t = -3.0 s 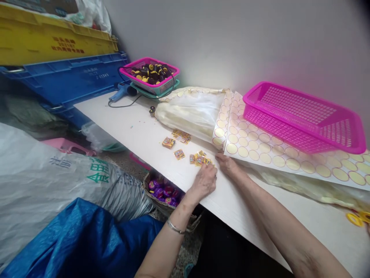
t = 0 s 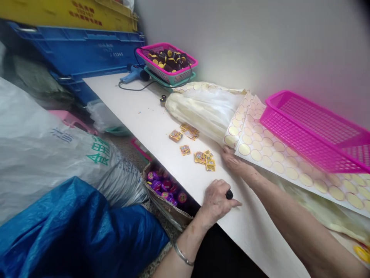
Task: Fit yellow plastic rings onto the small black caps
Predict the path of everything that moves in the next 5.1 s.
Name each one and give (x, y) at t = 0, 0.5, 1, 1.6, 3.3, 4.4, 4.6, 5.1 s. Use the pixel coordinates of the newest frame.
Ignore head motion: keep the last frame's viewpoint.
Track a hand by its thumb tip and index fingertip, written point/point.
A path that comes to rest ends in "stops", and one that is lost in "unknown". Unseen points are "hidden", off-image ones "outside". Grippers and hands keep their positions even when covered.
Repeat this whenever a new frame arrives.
small black cap: (230, 195) (230, 194) (224, 187) (225, 191) (224, 186) stops
left hand: (243, 208)/(229, 196) (241, 204)/(230, 195) (237, 202)/(229, 194) (226, 195)/(228, 194) (172, 136)/(170, 134) (252, 198)/(259, 195) (288, 200)/(297, 192) (299, 189)/(288, 187)
right hand: (229, 157)/(224, 156) (226, 156)/(223, 157) (232, 161)/(228, 164) (230, 195)/(228, 201) (284, 210)/(279, 211) (299, 198)/(296, 198) (303, 194)/(303, 197) (321, 219)/(318, 223)

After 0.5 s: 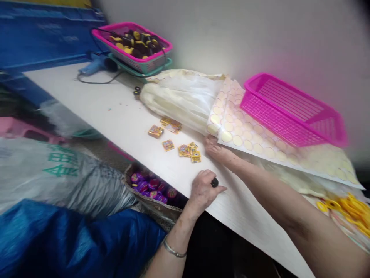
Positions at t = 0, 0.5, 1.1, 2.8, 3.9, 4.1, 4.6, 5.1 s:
small black cap: (214, 183) (209, 178) (210, 181) (209, 177) stops
left hand: (225, 190)/(215, 185) (222, 190)/(214, 183) (211, 185)/(213, 183) (149, 133)/(147, 131) (234, 184)/(240, 180) (266, 178)/(272, 170) (274, 166)/(266, 166) (284, 160)/(271, 159)
right hand: (209, 147)/(207, 148) (215, 150)/(212, 154) (214, 184)/(213, 190) (263, 188)/(259, 189) (275, 174)/(272, 174) (278, 170)/(277, 173) (292, 188)/(289, 192) (312, 197)/(295, 181)

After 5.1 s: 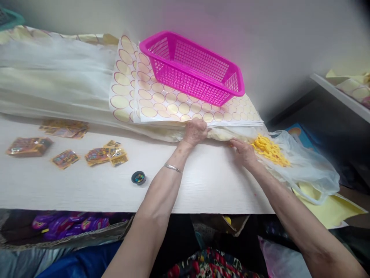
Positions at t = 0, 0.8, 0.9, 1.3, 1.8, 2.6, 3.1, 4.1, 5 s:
left hand: (212, 128)/(204, 132) (211, 125)/(205, 128) (211, 125)/(205, 128) (212, 123)/(205, 127) (210, 121)/(204, 127) (211, 123)/(203, 128) (211, 140)/(209, 141) (186, 172)/(187, 173) (142, 182)/(138, 179)
right hand: (239, 150)/(227, 142) (228, 149)/(233, 149) (226, 150)/(228, 149) (201, 141)/(203, 137) (211, 134)/(212, 129) (230, 153)/(226, 153) (239, 174)/(237, 161) (233, 164)/(231, 164) (217, 174)/(216, 177)

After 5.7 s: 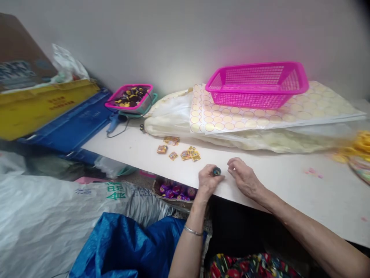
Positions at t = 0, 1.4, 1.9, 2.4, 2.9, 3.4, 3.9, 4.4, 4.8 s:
left hand: (222, 176)/(218, 170) (139, 139)/(138, 141) (151, 145)/(155, 143) (154, 149)/(154, 151) (156, 147)/(157, 149) (169, 137)/(169, 136) (215, 173)/(222, 173) (212, 168)/(218, 167) (214, 164)/(214, 161)

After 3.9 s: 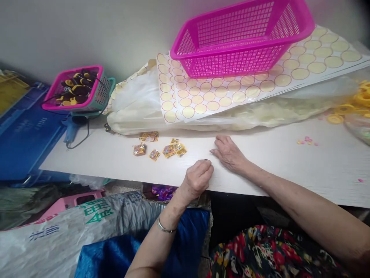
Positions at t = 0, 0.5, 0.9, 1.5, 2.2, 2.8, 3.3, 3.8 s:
left hand: (206, 173)/(216, 170) (202, 167)/(209, 163) (204, 160)/(203, 156) (122, 152)/(121, 151) (138, 144)/(137, 146) (138, 145)/(141, 144) (191, 155)/(196, 157) unknown
right hand: (212, 150)/(213, 147) (211, 152)/(213, 149) (212, 151)/(213, 147) (213, 154)/(214, 149) (213, 155)/(213, 149) (212, 153)/(213, 149) (214, 151)/(215, 149) (299, 190)/(296, 190)

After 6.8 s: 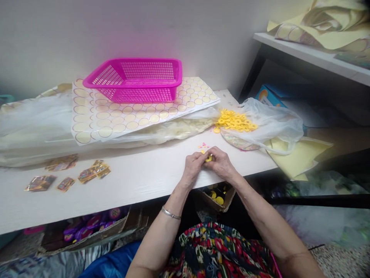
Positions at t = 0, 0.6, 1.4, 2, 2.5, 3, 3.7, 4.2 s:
yellow plastic ring: (209, 158) (207, 157) (217, 154) hidden hidden hidden (218, 156) (218, 153)
left hand: (206, 156)/(207, 160) (204, 152)/(208, 157) (210, 163)/(206, 155) (211, 164)/(210, 159) stops
right hand: (204, 163)/(205, 158) (206, 163)/(205, 156) (215, 157)/(215, 152) (210, 147)/(209, 149) (209, 158)/(207, 161) (209, 158)/(207, 161) (219, 153)/(217, 155) (217, 156)/(219, 157)

